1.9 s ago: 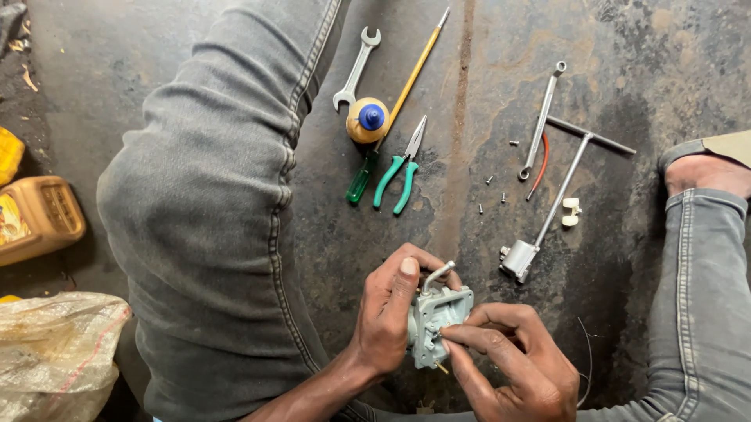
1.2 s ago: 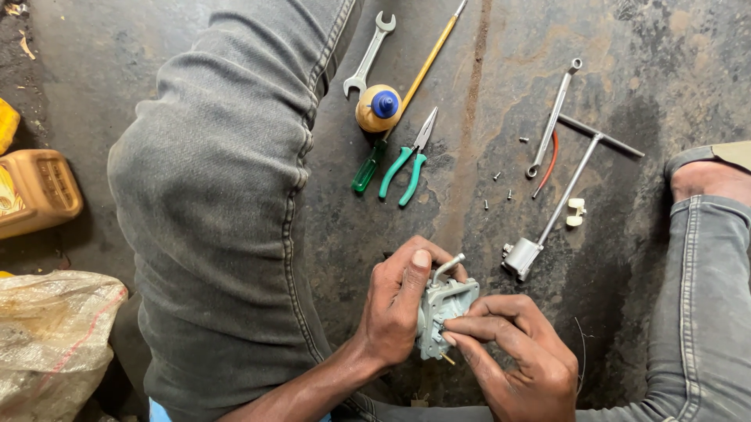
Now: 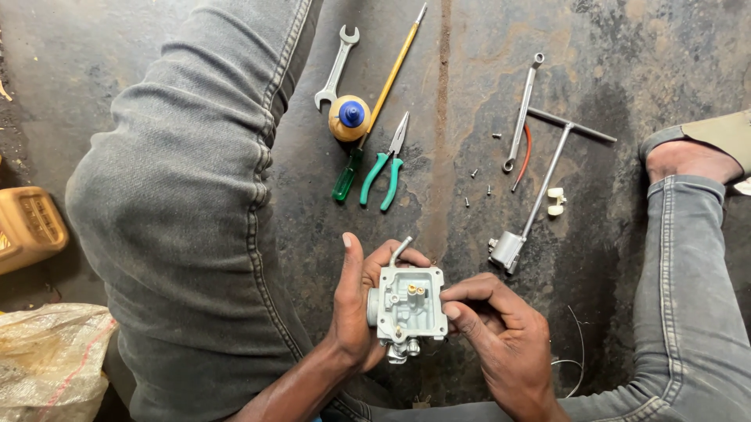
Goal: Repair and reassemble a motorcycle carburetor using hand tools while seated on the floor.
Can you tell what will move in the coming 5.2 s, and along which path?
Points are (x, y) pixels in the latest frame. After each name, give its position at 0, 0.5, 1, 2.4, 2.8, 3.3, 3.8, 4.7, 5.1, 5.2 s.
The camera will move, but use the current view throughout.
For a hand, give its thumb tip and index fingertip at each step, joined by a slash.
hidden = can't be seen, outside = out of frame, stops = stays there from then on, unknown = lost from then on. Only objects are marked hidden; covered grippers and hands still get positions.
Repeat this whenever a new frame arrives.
grey metal carburetor body: (408, 307) (413, 303) (412, 296) (421, 302) (436, 303) (431, 299) (427, 298) (408, 287) stops
left hand: (345, 236)/(420, 266) (356, 238)/(416, 258) (370, 250)/(407, 253) (376, 247)/(415, 239) (413, 268)/(421, 246) (415, 258)/(413, 272) (405, 250)/(412, 269) (383, 250)/(412, 248) (379, 248)/(409, 252) (379, 248)/(410, 254)
right hand: (452, 308)/(447, 299) (464, 288)/(453, 281) (459, 293)/(449, 286) (467, 279)/(457, 273) (478, 267)/(466, 263) (460, 270)/(452, 267) (457, 270)/(448, 266) stops

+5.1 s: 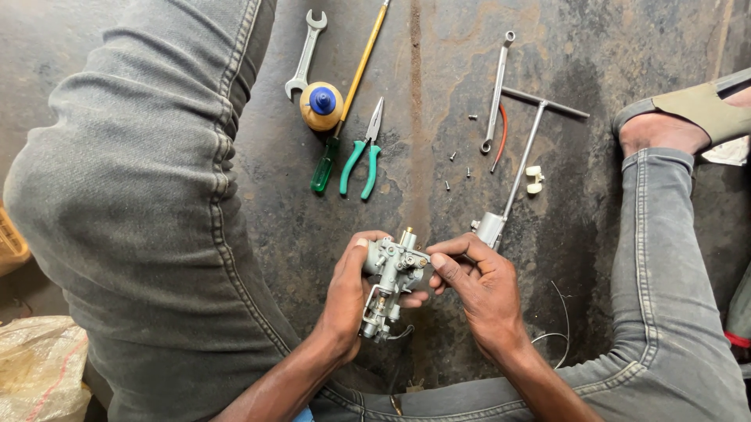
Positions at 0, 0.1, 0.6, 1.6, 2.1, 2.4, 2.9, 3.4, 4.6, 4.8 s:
grey metal carburetor body: (392, 281) (392, 282) (393, 286) (390, 284) (377, 292) (375, 293) (366, 285) (357, 289) (361, 271) (366, 265)
long yellow screwdriver with green handle: (352, 93) (352, 93) (352, 93) (352, 93) (352, 93) (352, 93) (352, 93) (352, 93) (408, 71) (545, 105)
left hand: (360, 240)/(391, 242) (360, 241)/(392, 244) (371, 243)/(397, 253) (363, 242)/(390, 248) (344, 250)/(373, 246) (342, 254)/(370, 250) (332, 251)/(362, 242) (323, 257)/(350, 250) (345, 240)/(350, 232) (354, 241)/(356, 230)
right hand: (437, 260)/(430, 254) (437, 259)/(429, 253) (435, 259)/(428, 254) (457, 254)/(455, 248) unknown

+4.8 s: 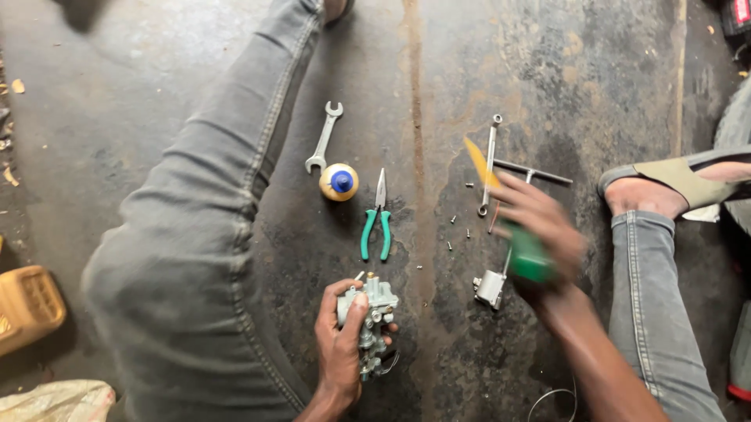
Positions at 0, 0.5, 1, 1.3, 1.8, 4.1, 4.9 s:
grey metal carburetor body: (373, 319) (376, 315) (377, 313) (380, 310) (380, 307) (373, 300) (381, 302)
long yellow screwdriver with green handle: (499, 197) (562, 370) (534, 391) (539, 389) (536, 392) (530, 381) (511, 366)
left hand: (362, 297)/(363, 287) (370, 292)/(367, 283) (371, 292)/(368, 284) (375, 289)/(372, 281) (373, 286)/(371, 278) (368, 280)/(364, 272) (376, 280)/(369, 269)
right hand: (500, 222)/(501, 214) (669, 402)/(627, 388) (656, 388)/(639, 396) (604, 406)/(589, 419) (643, 396)/(629, 408) (644, 398)/(604, 395) (549, 387)/(547, 377)

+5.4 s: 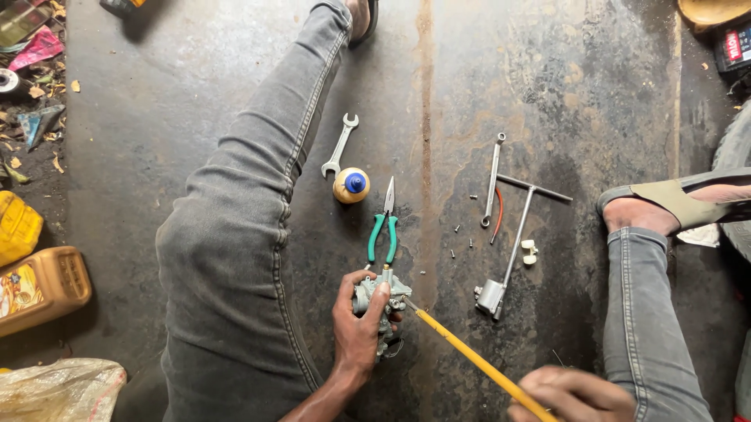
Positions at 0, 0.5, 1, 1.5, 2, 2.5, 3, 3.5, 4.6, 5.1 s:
grey metal carburetor body: (387, 305) (386, 302) (387, 301) (386, 300) (378, 295) (382, 288) stops
long yellow screwdriver with green handle: (502, 381) (509, 370) (499, 374) (499, 368) (427, 344) (416, 339) stops
right hand: (512, 399)/(506, 403) (531, 383)/(538, 363) (504, 395)/(505, 383) (533, 391)/(532, 378) (428, 350)/(425, 346) (410, 296)/(410, 298) (410, 285)/(411, 289) (410, 289)/(407, 293) (408, 293)/(413, 290) (411, 288)/(413, 290)

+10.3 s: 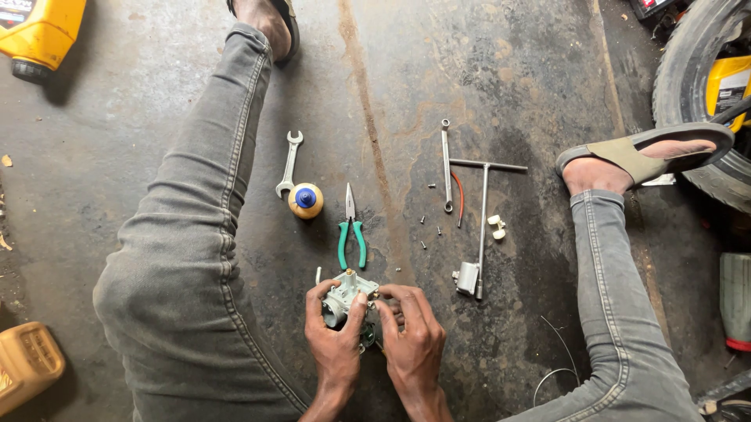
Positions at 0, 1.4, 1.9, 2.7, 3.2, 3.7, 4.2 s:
grey metal carburetor body: (349, 300) (348, 300) (348, 302) (348, 302) (349, 302) (353, 309) (358, 320)
brass adjustment screw: (373, 301) (374, 300) (373, 302) (374, 302) (375, 303) (387, 304) (414, 311)
left hand: (361, 297)/(340, 284) (362, 297)/(341, 284) (362, 298)/(340, 284) (362, 298)/(340, 284) (362, 299)/(341, 284) (352, 295)/(342, 284) (335, 290)/(347, 285)
right hand: (382, 301)/(384, 292) (379, 301)/(384, 290) (378, 298)/(385, 288) (377, 298)/(383, 294) (379, 303)/(384, 295) (398, 310)/(401, 300) (423, 307)/(420, 299)

